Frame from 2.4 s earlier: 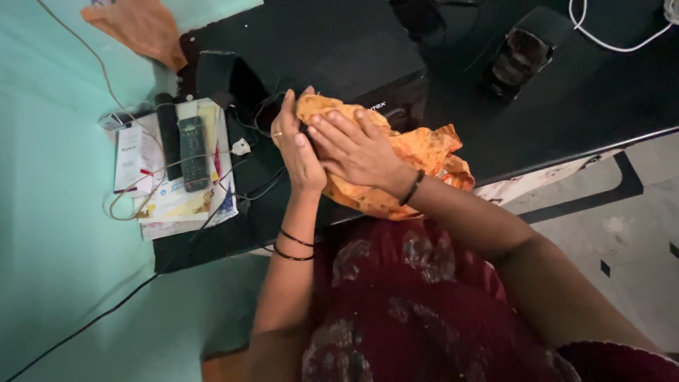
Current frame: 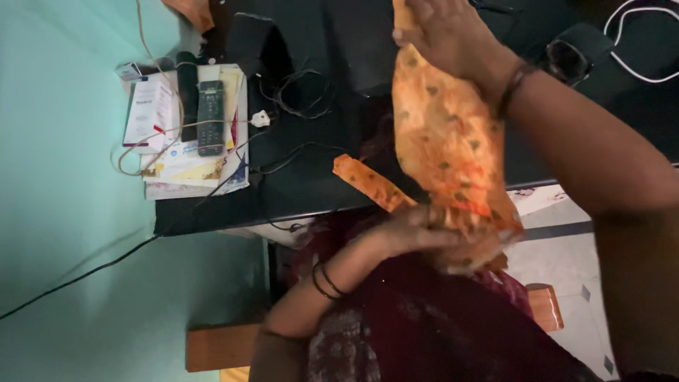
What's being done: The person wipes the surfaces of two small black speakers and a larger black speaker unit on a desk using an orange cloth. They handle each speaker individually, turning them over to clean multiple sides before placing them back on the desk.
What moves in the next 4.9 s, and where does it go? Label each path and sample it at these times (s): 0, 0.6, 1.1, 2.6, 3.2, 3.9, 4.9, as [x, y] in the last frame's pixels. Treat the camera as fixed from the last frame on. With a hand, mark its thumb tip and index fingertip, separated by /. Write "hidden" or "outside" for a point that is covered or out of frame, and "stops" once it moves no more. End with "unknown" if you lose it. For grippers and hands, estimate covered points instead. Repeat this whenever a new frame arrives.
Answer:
orange patterned cloth: [448, 143] [439, 179] [344, 146] [379, 97] [372, 80] [341, 128] [338, 116]
left hand: [461, 242]/[472, 203] [476, 274]/[489, 251] [337, 173]/[347, 160] [405, 84]/[374, 46] [401, 68]/[351, 14] [401, 61]/[362, 18] [349, 53]/[331, 51]

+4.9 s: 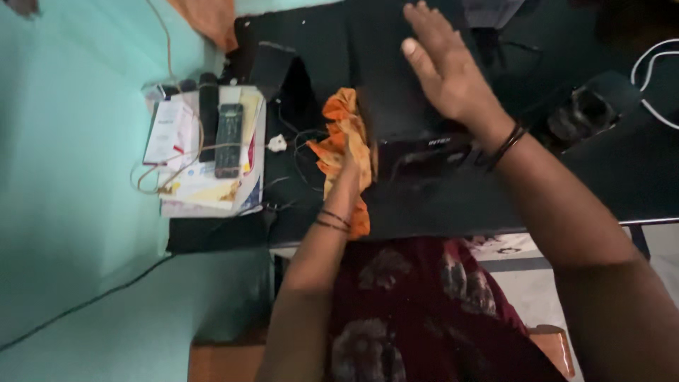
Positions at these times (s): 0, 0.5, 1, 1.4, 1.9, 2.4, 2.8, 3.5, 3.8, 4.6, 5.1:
orange patterned cloth: [345, 154] [369, 127] [359, 76] [348, 110] [250, 150] [291, 243] [476, 189] [467, 203] [452, 184] [429, 192] [421, 187]
left hand: [358, 96]/[341, 90] [377, 90]/[353, 63] [372, 42]/[364, 29] [318, 67]/[324, 62] [215, 106]/[219, 81] [367, 230]/[368, 187] [467, 248]/[454, 169] [500, 253]/[507, 233] [475, 240]/[476, 225] [455, 241]/[458, 226] [445, 233]/[446, 214]
right hand: [410, 47]/[412, 7] [414, 44]/[411, 3] [438, 21]/outside [447, 25]/[448, 31] [329, 214]/[314, 182] [448, 219]/[438, 186] [523, 112]/[529, 83] [406, 118]/[408, 119] [388, 102]/[385, 106] [367, 106]/[374, 104] [350, 109]/[358, 98]

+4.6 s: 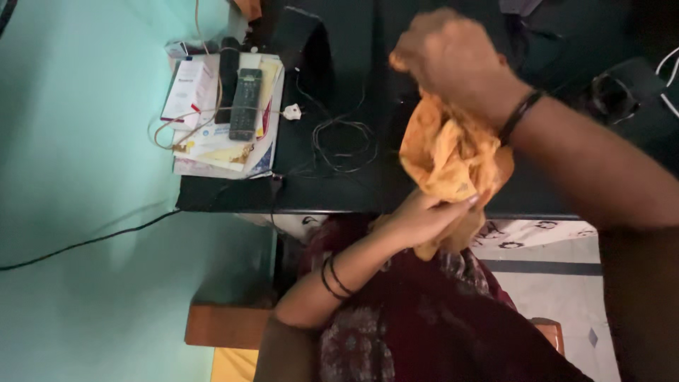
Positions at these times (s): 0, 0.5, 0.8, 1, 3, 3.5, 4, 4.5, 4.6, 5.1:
orange patterned cloth: [454, 154] [446, 148] [443, 146] [447, 150] [448, 114] [473, 132] [488, 74] [490, 160] [467, 172] [476, 164]
left hand: [474, 205]/[478, 193] [466, 196]/[467, 180] [457, 195]/[456, 180] [456, 197]/[455, 184] [424, 142]/[419, 117] [464, 37]/outside [472, 56]/[473, 2] [471, 50]/outside [470, 50]/outside [459, 31]/outside
right hand: [403, 60]/[409, 58] [385, 62]/[394, 52] [389, 63]/[401, 56] [391, 68]/[399, 60] outside [516, 96]/[513, 89] outside [506, 77]/[496, 70] [501, 109]/[494, 99] [453, 140]/[473, 122]

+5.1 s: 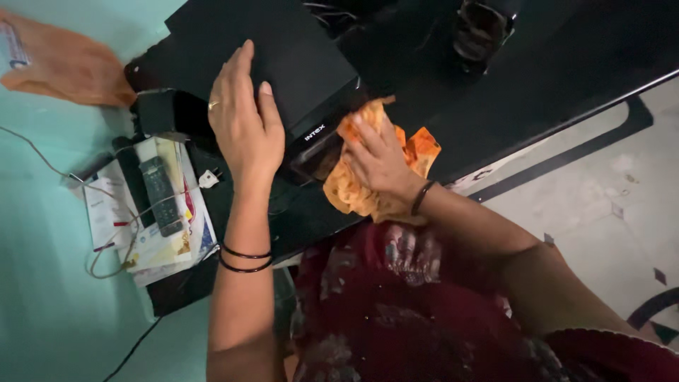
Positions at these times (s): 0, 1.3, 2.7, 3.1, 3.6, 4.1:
orange patterned cloth: [377, 170] [360, 173] [406, 147] [409, 147] [387, 165] [377, 170]
left hand: [265, 85]/[248, 47] [254, 83]/[234, 56] [253, 76]/[250, 76] [251, 78]/[248, 75] [254, 78]/[246, 67] [255, 79]/[250, 74]
right hand: [347, 154]/[350, 136] [309, 195]/[298, 170] [416, 159]/[424, 118] [430, 167]/[438, 162] [334, 146]/[335, 136] [323, 166]/[316, 153]

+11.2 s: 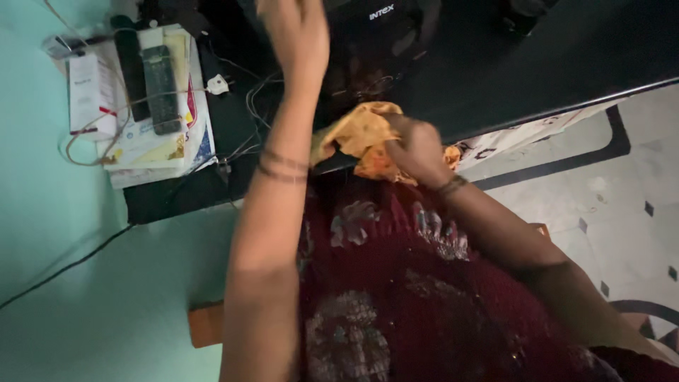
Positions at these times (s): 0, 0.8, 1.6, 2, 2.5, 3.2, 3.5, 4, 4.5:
orange patterned cloth: [371, 138] [416, 116] [436, 113] [431, 90] [423, 91] [420, 95] [406, 120] [354, 142] [355, 146]
right hand: [389, 139]/[385, 111] [409, 122]/[404, 100] [422, 81]/[420, 56] [393, 59]/[383, 33] [390, 49]/[379, 27] [383, 81]/[392, 54] [357, 110]/[353, 87] [343, 120]/[354, 83] [345, 127]/[354, 102]

